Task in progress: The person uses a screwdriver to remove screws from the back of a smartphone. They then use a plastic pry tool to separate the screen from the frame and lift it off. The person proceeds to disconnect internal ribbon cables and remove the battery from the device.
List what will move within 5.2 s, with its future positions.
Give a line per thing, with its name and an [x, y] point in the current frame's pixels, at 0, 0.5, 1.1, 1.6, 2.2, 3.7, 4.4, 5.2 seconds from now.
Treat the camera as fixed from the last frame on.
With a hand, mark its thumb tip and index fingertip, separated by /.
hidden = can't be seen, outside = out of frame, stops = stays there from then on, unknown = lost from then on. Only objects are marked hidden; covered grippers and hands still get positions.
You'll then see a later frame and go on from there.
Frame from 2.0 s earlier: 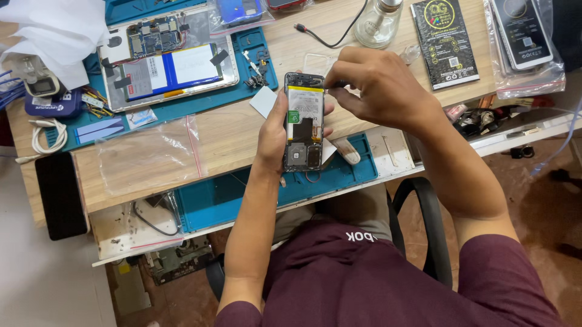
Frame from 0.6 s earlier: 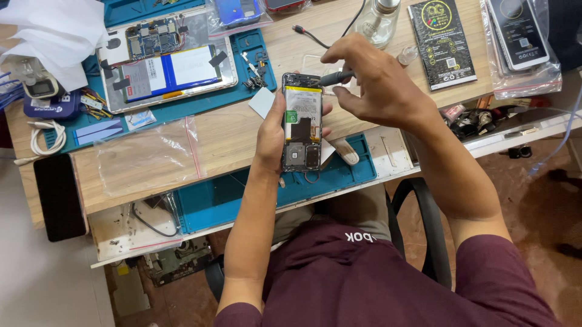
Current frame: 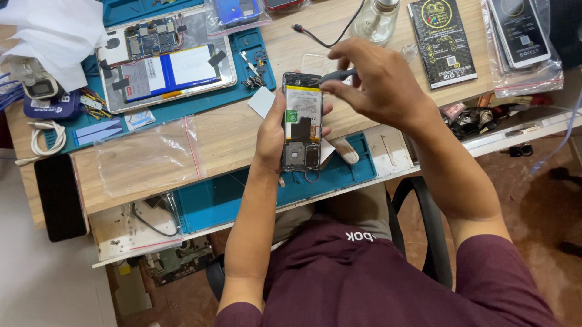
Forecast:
gray precision screwdriver: [340, 75] [343, 76] [347, 78] [347, 78] [376, 71] [350, 84] [348, 86] [343, 79]
right hand: [323, 91]/[334, 64] [327, 89]/[339, 72] [340, 91]/[344, 80] [332, 82]/[344, 78] [364, 81]/[376, 73] [343, 100]/[348, 83] [343, 92]/[345, 88] [338, 93]/[339, 72]

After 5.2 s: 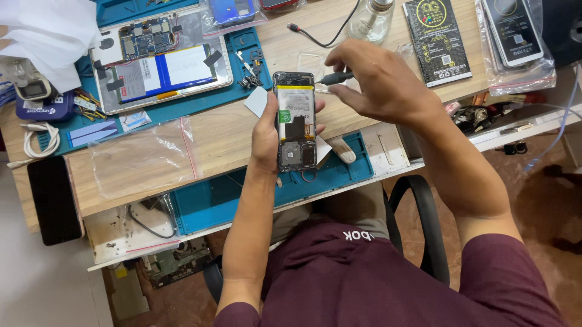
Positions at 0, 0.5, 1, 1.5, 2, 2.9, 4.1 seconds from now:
gray precision screwdriver: [338, 78] [337, 78] [338, 76] [339, 76] [342, 76] [344, 76] [374, 69]
right hand: [334, 92]/[334, 71] [335, 89]/[332, 76] [333, 86]/[334, 71] [335, 86]/[336, 72] [332, 80]/[339, 68] [337, 93]/[337, 61] [373, 80]/[379, 74]

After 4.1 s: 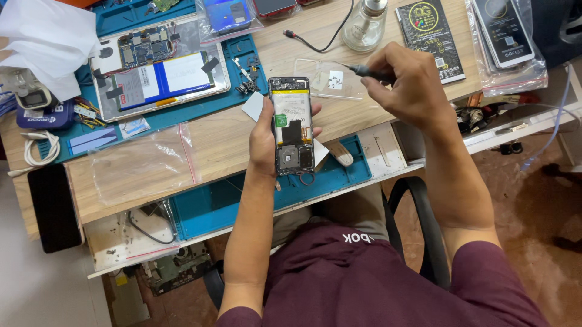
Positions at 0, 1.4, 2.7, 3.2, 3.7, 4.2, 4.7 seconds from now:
gray precision screwdriver: [368, 73] hidden [335, 81] [335, 79] stops
right hand: [367, 83]/[373, 77] [336, 78]/[324, 52] [330, 88]/[335, 84] [327, 101]/[327, 72] [337, 88]/[329, 71] [340, 88]/[331, 70] [331, 85]/[333, 69]

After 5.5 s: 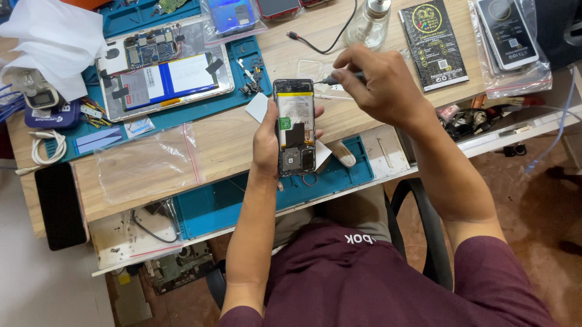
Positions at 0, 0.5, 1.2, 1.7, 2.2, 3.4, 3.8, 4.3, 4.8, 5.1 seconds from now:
gray precision screwdriver: [339, 78] [343, 77] [342, 78] [343, 79] [345, 78] [365, 76] [358, 78] [348, 80] [338, 82] [336, 83]
right hand: [334, 78]/[341, 75] [333, 82]/[341, 69] [346, 92]/[336, 64] [345, 93]/[337, 64] [337, 95]/[340, 65] [357, 86]/[364, 73] [355, 84]/[359, 86] [337, 81]/[322, 59] [330, 88]/[334, 83] [329, 90]/[333, 86]

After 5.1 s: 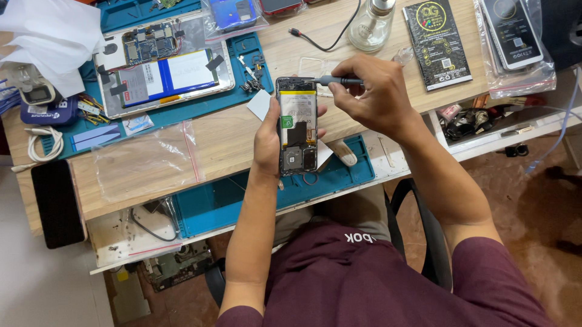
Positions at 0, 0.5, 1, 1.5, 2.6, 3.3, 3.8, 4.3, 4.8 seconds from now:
gray precision screwdriver: [339, 81] [336, 78] [330, 78] [335, 74] [335, 72] [334, 73] [337, 72] [341, 72] [379, 63]
right hand: [332, 88]/[337, 84] [332, 85]/[336, 78] [334, 87]/[325, 85] [325, 80]/[333, 74] [329, 74]/[333, 65] [327, 93]/[327, 54] [328, 94]/[326, 52] [327, 91]/[332, 55] [369, 72]/[380, 63]

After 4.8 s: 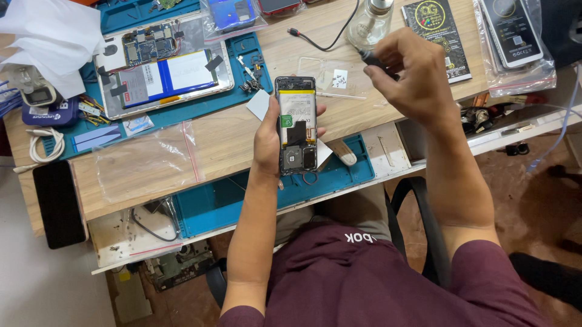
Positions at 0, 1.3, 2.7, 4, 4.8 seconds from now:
smartphone with exposed battery: [296, 125] [283, 120] [258, 94] [279, 81] [281, 87]
gray precision screwdriver: [376, 63] hidden hidden [318, 120] [318, 120]
left hand: [273, 104]/[304, 92] [253, 104]/[287, 87] [221, 91]/[204, 82] [268, 135]/[255, 118] [286, 151]/[270, 140]
right hand: [367, 72]/[378, 62] [338, 104]/[326, 76] [304, 107]/[295, 96] [304, 52]/[293, 29] [292, 49]/[279, 18]

